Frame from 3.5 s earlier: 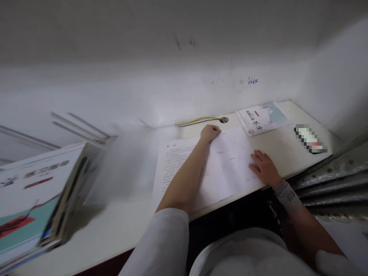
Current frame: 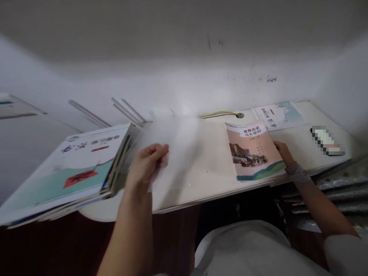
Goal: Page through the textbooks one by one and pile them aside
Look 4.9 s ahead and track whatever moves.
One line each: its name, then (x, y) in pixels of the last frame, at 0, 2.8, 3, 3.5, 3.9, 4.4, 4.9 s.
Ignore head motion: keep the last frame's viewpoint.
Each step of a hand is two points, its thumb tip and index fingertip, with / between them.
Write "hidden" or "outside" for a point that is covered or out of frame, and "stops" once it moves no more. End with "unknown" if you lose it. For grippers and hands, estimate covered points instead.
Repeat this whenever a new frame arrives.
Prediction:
pink history textbook: (254, 152) (241, 150) (237, 150) (237, 152) stops
clear plastic book cover: hidden (214, 162) (206, 161) (200, 164) stops
right hand: (268, 148)/(266, 148) (242, 155)/(239, 138) (222, 170)/(218, 150) (212, 177)/(210, 162) (206, 177)/(206, 162) (204, 164)/(202, 155) (210, 150)/(211, 138)

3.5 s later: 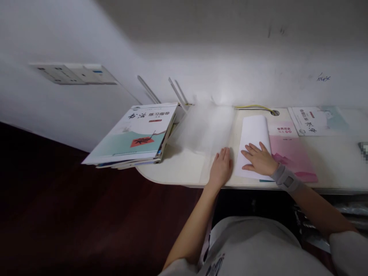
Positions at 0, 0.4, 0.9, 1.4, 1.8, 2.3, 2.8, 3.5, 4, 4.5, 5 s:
pink history textbook: (270, 149) (269, 148) (266, 149) (266, 151) (266, 153) (265, 151) (262, 149) (260, 149) (258, 151) stops
left hand: (229, 161)/(229, 149) (223, 157)/(225, 147) (232, 161)/(233, 153) (236, 160)/(234, 150) (229, 146)/(230, 136) (259, 185)/(257, 170) (248, 178)/(250, 175) (243, 182)/(247, 178) (244, 184)/(249, 179) (249, 181)/(255, 173) (248, 181)/(252, 173)
right hand: (242, 167)/(241, 152) (237, 165)/(237, 151) (238, 152)/(236, 144) (241, 141)/(242, 129) (239, 144)/(239, 134) (242, 131)/(239, 123) (251, 145)/(251, 133) (248, 150)/(249, 134) (247, 155)/(246, 139) (245, 138)/(247, 127) (243, 128)/(243, 119)

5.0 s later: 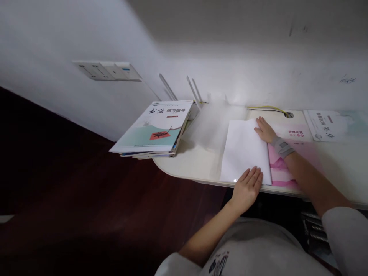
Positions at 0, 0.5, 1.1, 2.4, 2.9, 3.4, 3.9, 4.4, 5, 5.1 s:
pink history textbook: (267, 153) (265, 153) (265, 153) (293, 150) (292, 152) (295, 155) (292, 156) stops
clear plastic book cover: (243, 152) (241, 152) (241, 151) (291, 146) (297, 151) (303, 154) (299, 155) (300, 157) (296, 157) (296, 157)
left hand: (257, 183)/(262, 175) (251, 181)/(256, 174) (258, 183)/(262, 175) (297, 136)/(299, 145) (279, 135)/(273, 127) (285, 144)/(278, 133) (301, 154)/(294, 137) (303, 158)/(296, 139) (301, 157)/(293, 140) (304, 157)/(296, 140)
right hand: (254, 129)/(255, 119) (252, 133)/(253, 123) (253, 136)/(259, 126) (274, 180)/(284, 160) (321, 174)/(319, 163) (366, 175)/(328, 160) (328, 144)/(312, 138) (319, 155)/(314, 146) (317, 155)/(319, 158) (315, 152)/(315, 150)

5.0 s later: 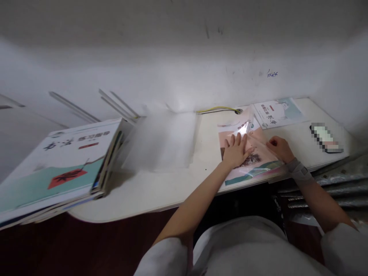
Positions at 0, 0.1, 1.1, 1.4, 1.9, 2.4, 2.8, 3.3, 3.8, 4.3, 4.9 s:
pink history textbook: (247, 150) (247, 150) (246, 149) (242, 161) (237, 153) (235, 158) stops
clear plastic book cover: (251, 150) (251, 150) (247, 149) (242, 161) (237, 152) (235, 156) stops
left hand: (253, 149)/(245, 135) (255, 148)/(247, 134) (236, 127)/(231, 119) (214, 140)/(204, 140) (199, 161)/(194, 159) (226, 150)/(224, 138) (200, 139)/(195, 141) (200, 134)/(200, 136) (239, 166)/(233, 151) (231, 165)/(230, 152) (218, 163)/(213, 153)
right hand: (266, 143)/(269, 145) (264, 140)/(264, 139) (266, 129)/(263, 122) (254, 140)/(252, 127) (236, 130)/(235, 131) (232, 129)/(231, 130) (256, 132)/(261, 132) (259, 129)/(258, 130) (259, 128)/(257, 128) (227, 176)/(227, 157) (255, 162)/(252, 151)

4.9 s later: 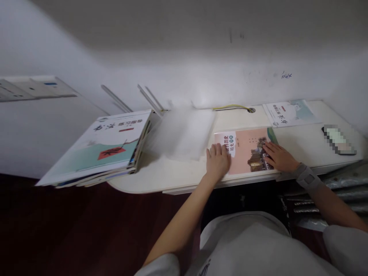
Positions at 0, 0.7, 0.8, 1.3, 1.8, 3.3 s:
left hand: (230, 154)/(225, 145) (245, 141)/(242, 131) (242, 139)/(237, 131) (225, 137)/(216, 132) (218, 132)/(210, 126) (218, 133)/(217, 132)
right hand: (265, 157)/(262, 147) (243, 141)/(244, 132) (246, 141)/(245, 133) (256, 138)/(258, 130) (252, 135)/(251, 128) (267, 127)/(271, 131)

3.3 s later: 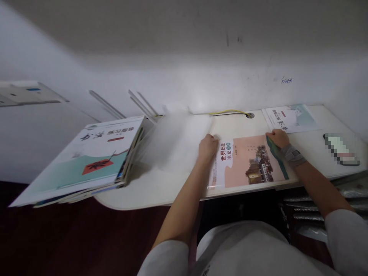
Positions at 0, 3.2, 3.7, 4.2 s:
pink history textbook: (250, 161) hidden (294, 119) (294, 119)
clear plastic book cover: (250, 161) hidden (294, 119) (294, 119)
clear plastic book cover: (177, 141) (175, 143) (173, 145) (207, 124)
left hand: (216, 141)/(215, 139) (200, 151)/(198, 154) (198, 145)/(195, 153) (165, 137)/(168, 136)

